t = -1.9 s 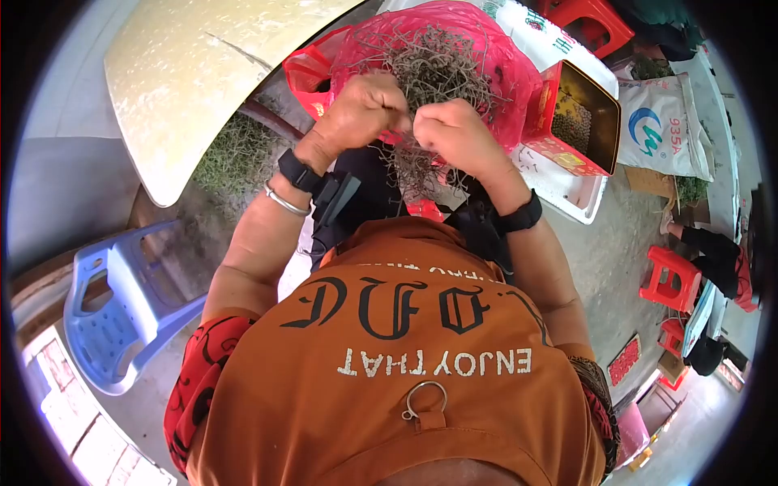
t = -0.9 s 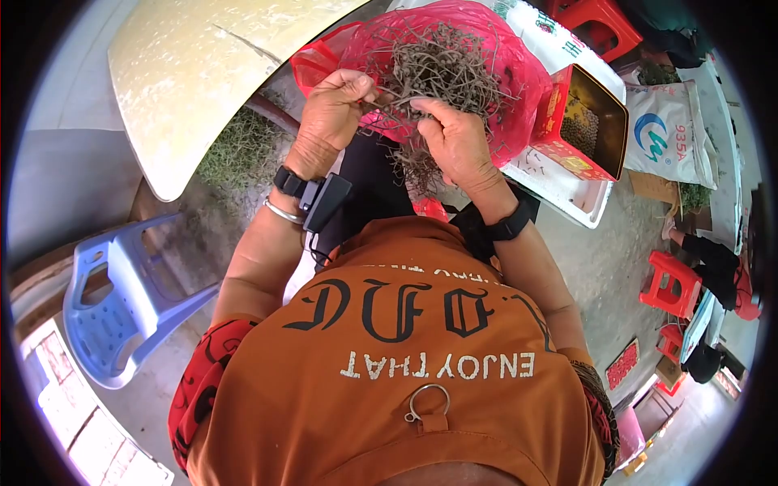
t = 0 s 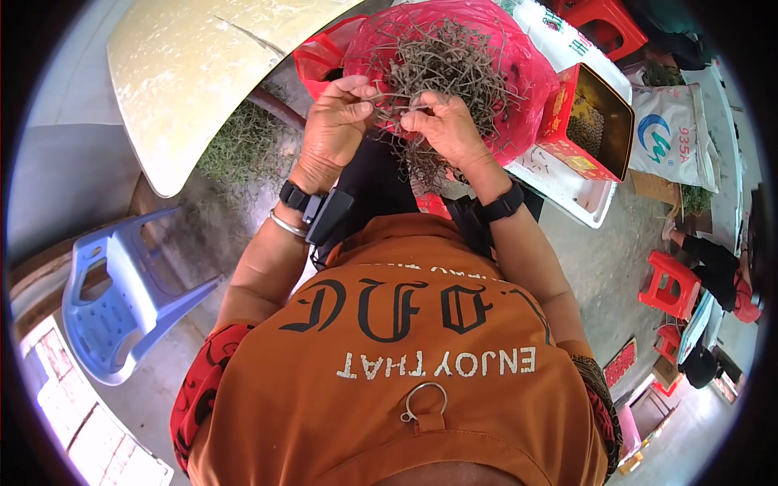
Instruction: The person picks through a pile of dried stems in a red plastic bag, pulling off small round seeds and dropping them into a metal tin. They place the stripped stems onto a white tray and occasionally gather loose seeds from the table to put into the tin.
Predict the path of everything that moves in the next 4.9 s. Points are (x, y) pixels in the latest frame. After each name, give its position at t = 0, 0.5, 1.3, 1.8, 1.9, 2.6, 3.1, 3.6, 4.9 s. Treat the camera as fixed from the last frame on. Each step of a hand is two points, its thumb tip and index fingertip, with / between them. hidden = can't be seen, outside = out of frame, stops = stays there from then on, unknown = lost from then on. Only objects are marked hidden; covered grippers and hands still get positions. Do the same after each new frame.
left hand: (366, 104)/(363, 84) (403, 123)/(406, 96) (392, 98)/(391, 85) (395, 109)/(399, 92) (395, 110)/(399, 93) (371, 101)/(363, 86) (391, 98)/(401, 109) (405, 107)/(406, 113) (373, 90)/(397, 103)
right hand: (400, 119)/(410, 118) (420, 122)/(426, 132) (436, 129)/(430, 132) (431, 95)/(431, 88) (415, 112)/(420, 102) (403, 116)/(412, 112) (409, 111)/(415, 111) (408, 123)/(419, 131) (416, 127)/(412, 125)

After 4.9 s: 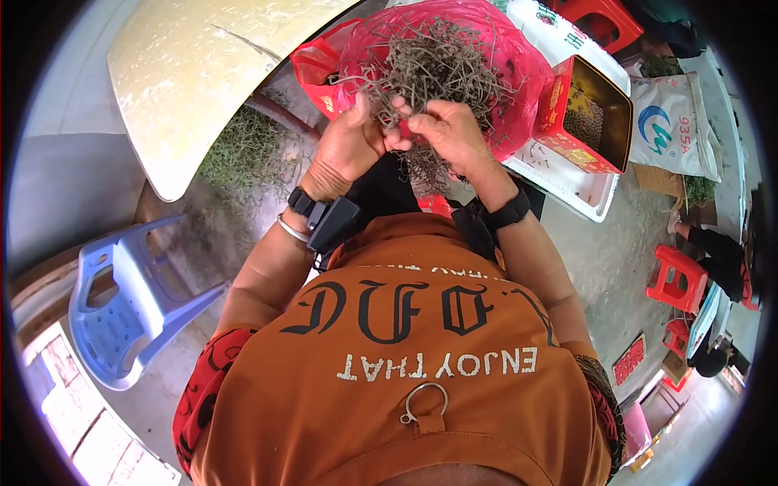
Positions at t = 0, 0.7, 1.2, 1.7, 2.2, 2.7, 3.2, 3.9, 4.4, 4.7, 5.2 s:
left hand: (368, 91)/(393, 103) (389, 113)/(402, 115) (390, 113)/(401, 117) (386, 94)/(393, 108) (369, 90)/(383, 99) (384, 102)/(393, 110) (363, 103)/(366, 123) (349, 120)/(348, 124) (387, 88)/(380, 80) (398, 97)/(404, 89) (429, 115)/(423, 110)
right hand: (414, 127)/(409, 124) (404, 129)/(419, 126) (400, 129)/(410, 136) (407, 126)/(411, 138) (413, 138)/(409, 140) (400, 132)/(400, 140) (429, 120)/(435, 139) (580, 109)/(582, 100) (470, 90)/(465, 85) (413, 113)/(426, 98) (423, 123)/(440, 119)

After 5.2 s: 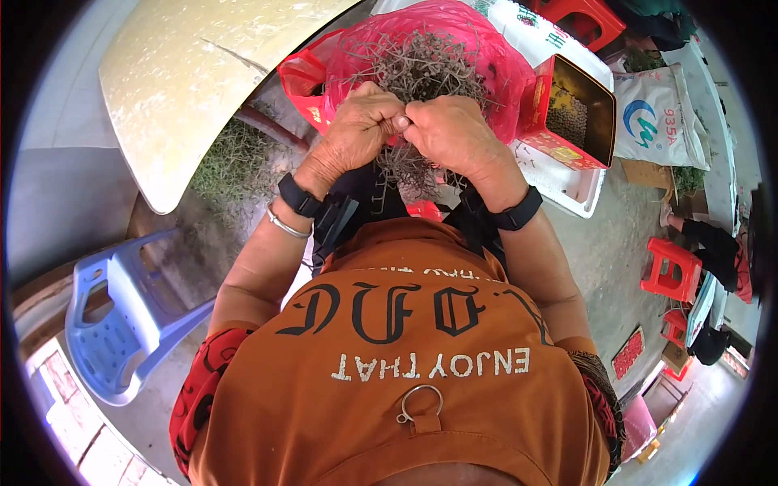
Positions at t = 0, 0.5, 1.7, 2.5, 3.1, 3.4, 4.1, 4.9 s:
left hand: (409, 121)/(404, 116) (417, 158)/(401, 150) (426, 155)/(407, 147) (426, 147)/(413, 136) (411, 143)/(403, 143) (408, 148)/(399, 155) (413, 158)/(402, 153) (423, 163)/(411, 158)
right hand: (404, 129)/(420, 124) (429, 152)/(433, 149) (425, 150)/(428, 148) (423, 145)/(432, 144) (422, 150)/(425, 147) (411, 146)/(418, 144) (418, 147)/(422, 157) (416, 155)/(430, 171)

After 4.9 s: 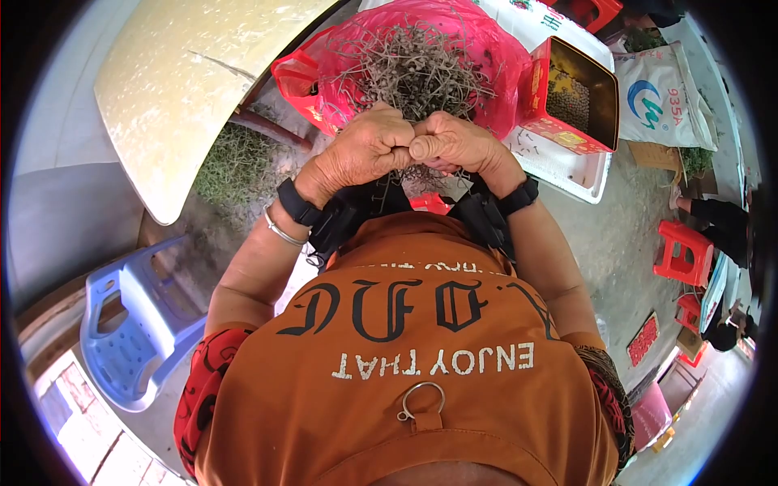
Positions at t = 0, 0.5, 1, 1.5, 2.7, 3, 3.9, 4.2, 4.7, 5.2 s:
left hand: (417, 156)/(404, 152) (403, 178)/(384, 171) (402, 174)/(382, 171) (402, 140)/(401, 145) (397, 144)/(396, 143) (391, 119)/(393, 122) (400, 145)/(397, 140) (404, 140)/(412, 112) (395, 139)/(397, 115) (338, 100)/(336, 101)
right hand: (408, 148)/(426, 163) (406, 190)/(429, 181) (412, 166)/(415, 160) (411, 133)/(425, 147) (427, 139)/(436, 150) (428, 117)/(429, 120) (420, 130)/(425, 130) (405, 117)/(402, 122) (412, 145)/(415, 152) (418, 113)/(424, 117)

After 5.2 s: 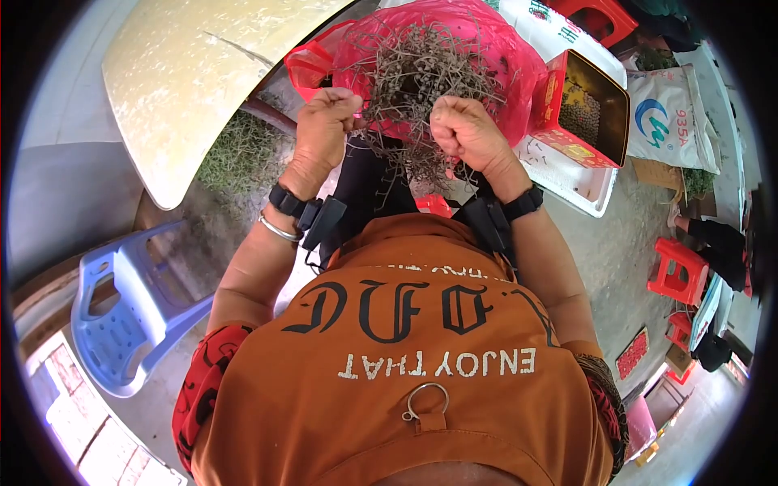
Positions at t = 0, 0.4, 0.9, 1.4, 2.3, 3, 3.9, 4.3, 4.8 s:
tangled bunch of dried stems: (425, 79) (428, 81) (428, 84) (443, 79) (453, 79) (452, 66) (446, 66) (447, 71) (444, 75)
left hand: (355, 95)/(352, 95) (381, 111)/(371, 112) (380, 93)/(382, 100) (402, 118)/(402, 125) (420, 129)/(416, 124) (427, 90)/(425, 95) (437, 116)/(432, 108) (432, 135)/(422, 134) (406, 111)/(408, 132)
right hand: (436, 115)/(441, 119) (430, 127)/(430, 125) (451, 111)/(455, 107) (398, 129)/(414, 120) (432, 133)/(441, 139) (434, 99)/(441, 107) (453, 103)/(442, 98) (432, 127)/(435, 119) (460, 102)/(458, 115)

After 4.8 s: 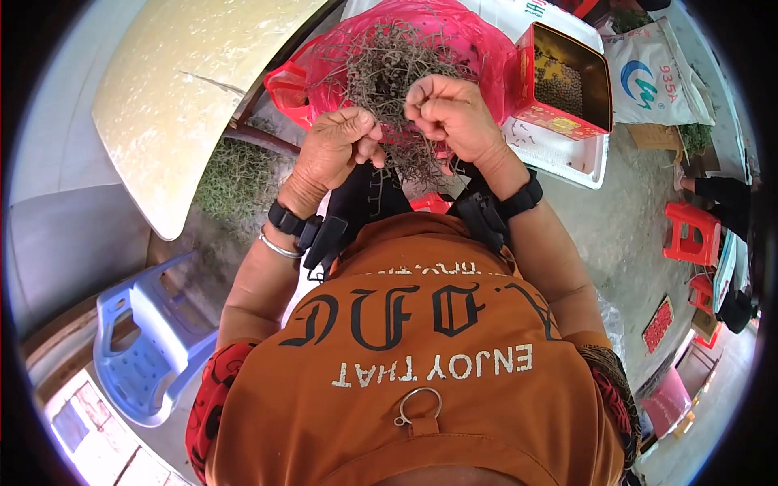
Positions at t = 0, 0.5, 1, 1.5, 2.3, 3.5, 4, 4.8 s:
left hand: (369, 115)/(375, 135) (391, 147)/(382, 157) (386, 152)/(387, 163) (392, 164)/(384, 177) (398, 137)/(394, 152) (366, 106)/(373, 117) (380, 129)/(376, 119) (366, 126)/(371, 118)
right hand: (419, 95)/(420, 109) (383, 149)/(404, 156) (391, 158)/(402, 151) (403, 153)/(409, 154) (389, 160)/(391, 147) (379, 122)/(390, 117) (387, 133)/(394, 140) (381, 111)/(381, 101)

